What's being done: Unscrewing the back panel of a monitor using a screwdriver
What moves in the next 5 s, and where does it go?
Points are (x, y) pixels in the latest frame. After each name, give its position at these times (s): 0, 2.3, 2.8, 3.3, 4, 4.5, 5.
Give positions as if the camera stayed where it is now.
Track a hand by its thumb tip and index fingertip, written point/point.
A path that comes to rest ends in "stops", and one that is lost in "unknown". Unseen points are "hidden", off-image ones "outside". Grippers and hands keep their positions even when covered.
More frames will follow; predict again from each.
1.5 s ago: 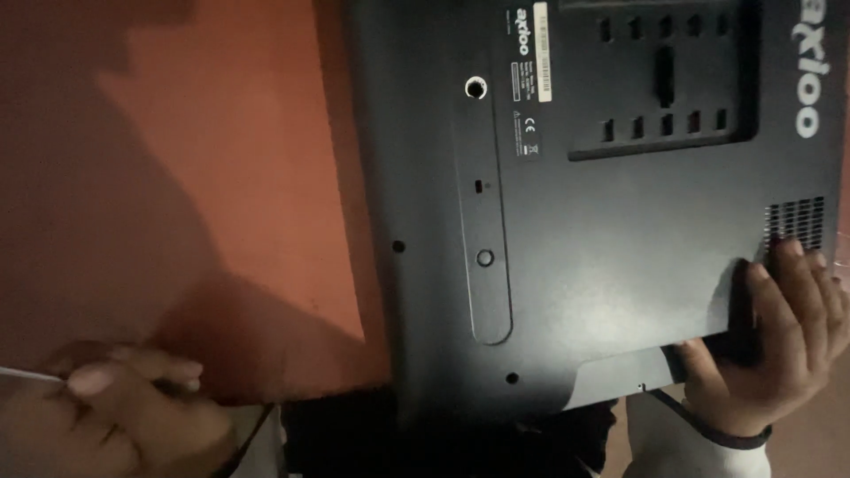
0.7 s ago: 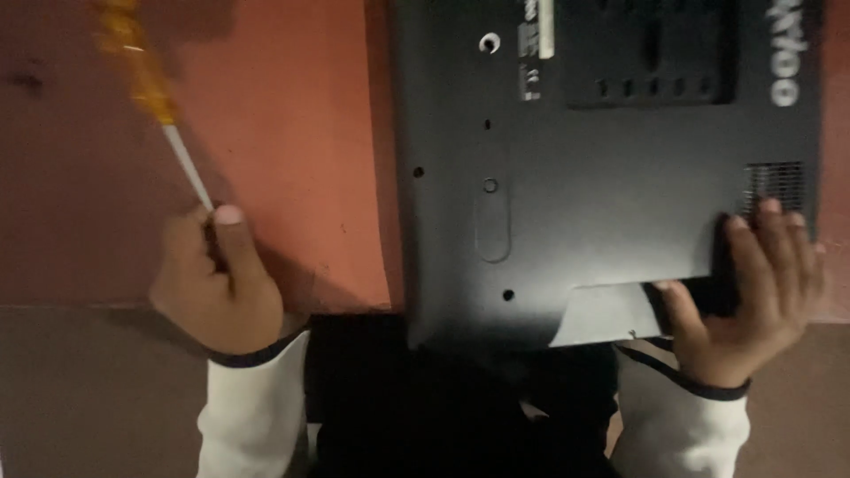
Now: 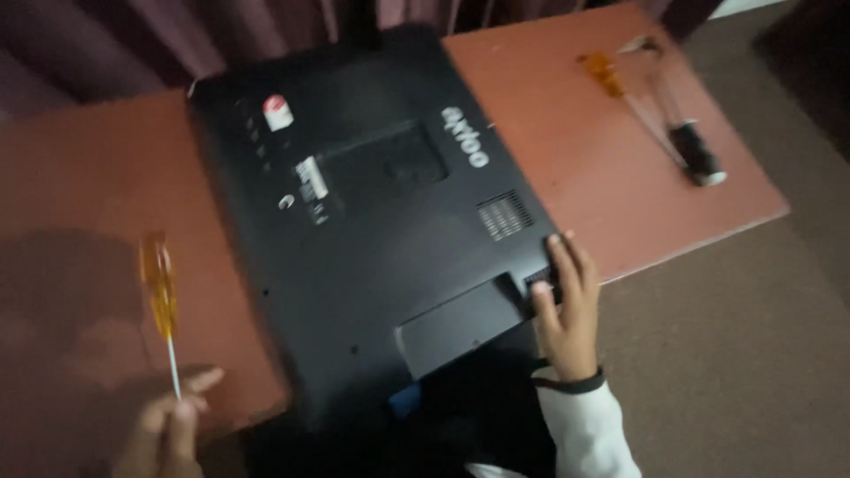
long screwdriver with orange handle: (169, 335) outside (89, 311) (179, 253) (192, 269) (199, 265) (237, 299)
small dark screw: hidden outside (276, 224) (372, 205) (391, 219) hidden hidden
left hand: (183, 401)/(211, 406) outside (182, 258)/(206, 277) (270, 221)/(286, 237) (298, 218)/(314, 231) (304, 216)/(318, 227) (328, 221)/(348, 236)

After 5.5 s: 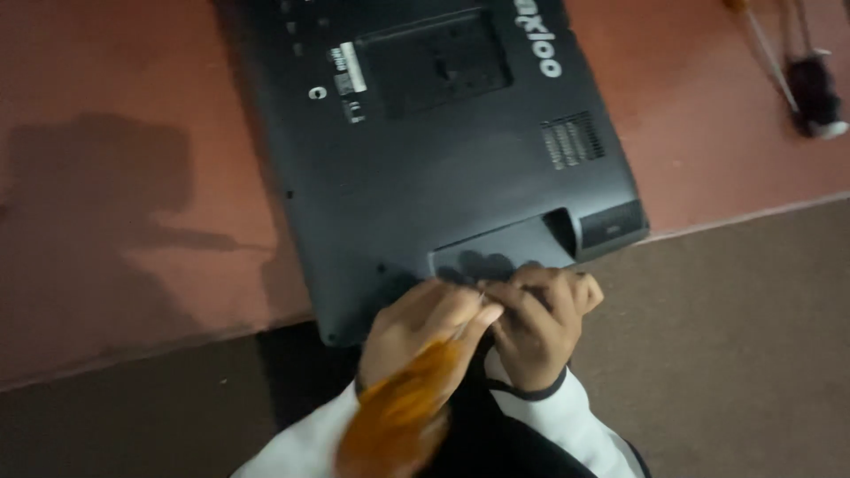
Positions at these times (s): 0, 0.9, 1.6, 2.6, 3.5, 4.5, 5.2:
long screwdriver with orange handle: (422, 372) (523, 273) (485, 271) (523, 277) (556, 270) (596, 253) (579, 215)
left hand: (495, 310)/(473, 321) (502, 282)/(505, 294) (547, 279)/(516, 289) (516, 279)/(521, 280) (527, 279)/(534, 266) (558, 280)/(554, 256) (554, 268)/(549, 222)
right hand: (488, 311)/(486, 285) (557, 291)/(572, 278) (517, 281)/(522, 282) (519, 276)/(530, 283) (512, 290)/(530, 286) (517, 286)/(527, 283) (519, 276)/(534, 273)

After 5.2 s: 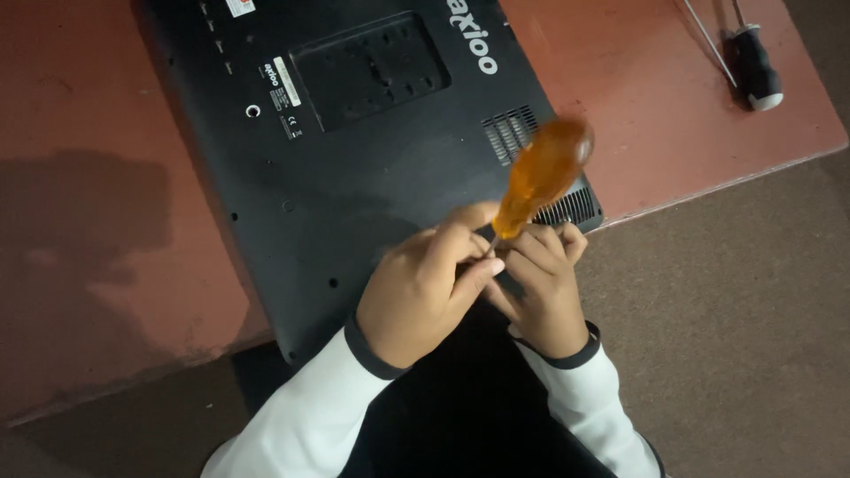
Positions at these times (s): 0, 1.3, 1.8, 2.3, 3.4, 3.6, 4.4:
long screwdriver with orange handle: (521, 206) (563, 245) (629, 283) hidden (516, 292) (561, 250) outside
black Axioo monitor: (352, 101) (352, 101) (352, 101) (352, 101) (368, 109) (323, 80) (360, 116)
left hand: (503, 261)/(491, 216) (511, 267)/(502, 267) (234, 282)/(244, 261) outside outside outside (638, 353)/(611, 373)
right hand: (477, 271)/(493, 267) (487, 276)/(493, 253) (519, 297)/(512, 279) unknown

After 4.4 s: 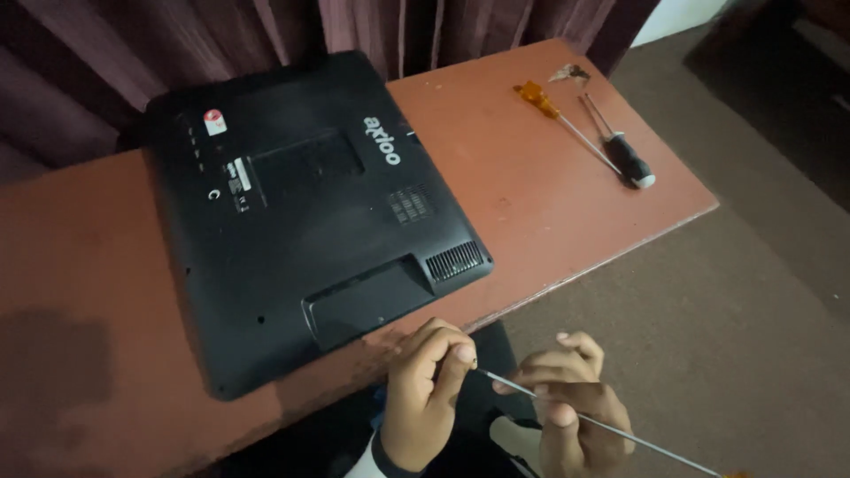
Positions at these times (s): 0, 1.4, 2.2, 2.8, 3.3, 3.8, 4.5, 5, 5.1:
long screwdriver with orange handle: (651, 446) (651, 406) (681, 363) (656, 409) (719, 335) (582, 212) (578, 211) (594, 230) (600, 232)
small dark screw: (475, 368) (471, 348) hidden hidden hidden hidden hidden hidden hidden
left hand: (466, 337)/(469, 369) (458, 326)/(464, 353) (487, 348)/(490, 349) (476, 344)/(484, 354) (514, 302)/(512, 309) (516, 214)/(516, 196) (544, 213)/(545, 208) (522, 207)/(528, 203) (496, 197)/(503, 192)
right hand: (567, 397)/(541, 403) (544, 360)/(523, 367) (579, 344)/(552, 357) (575, 378)/(545, 380) (573, 318)/(554, 315) (503, 237)/(515, 240) (498, 251)/(507, 243) (505, 245)/(512, 248) (503, 245)/(509, 254)

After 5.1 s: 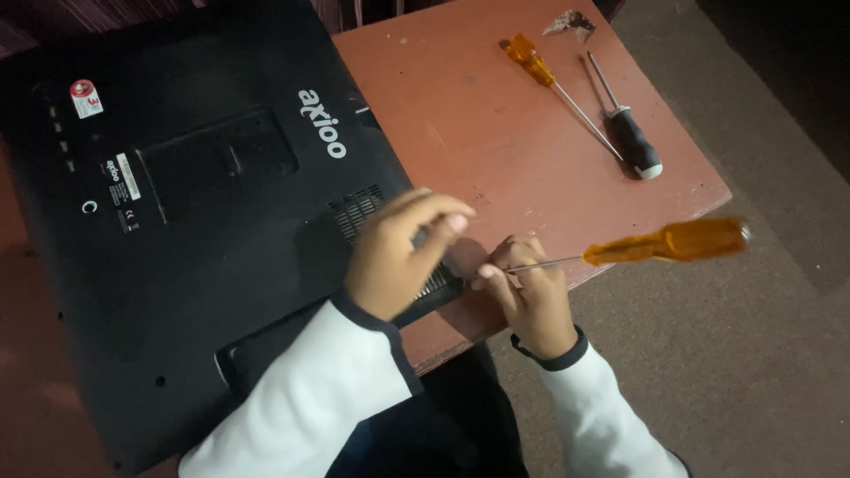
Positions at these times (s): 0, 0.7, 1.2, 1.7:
long screwdriver with orange handle: (598, 255) (624, 230) (632, 249) (609, 254)
left hand: (466, 218)/(476, 209) (476, 276)/(480, 242) (476, 263)/(463, 262) (460, 253)/(461, 273)
right hand: (478, 266)/(485, 275) (547, 231)/(526, 247) (525, 245)/(511, 263) (477, 259)/(492, 272)

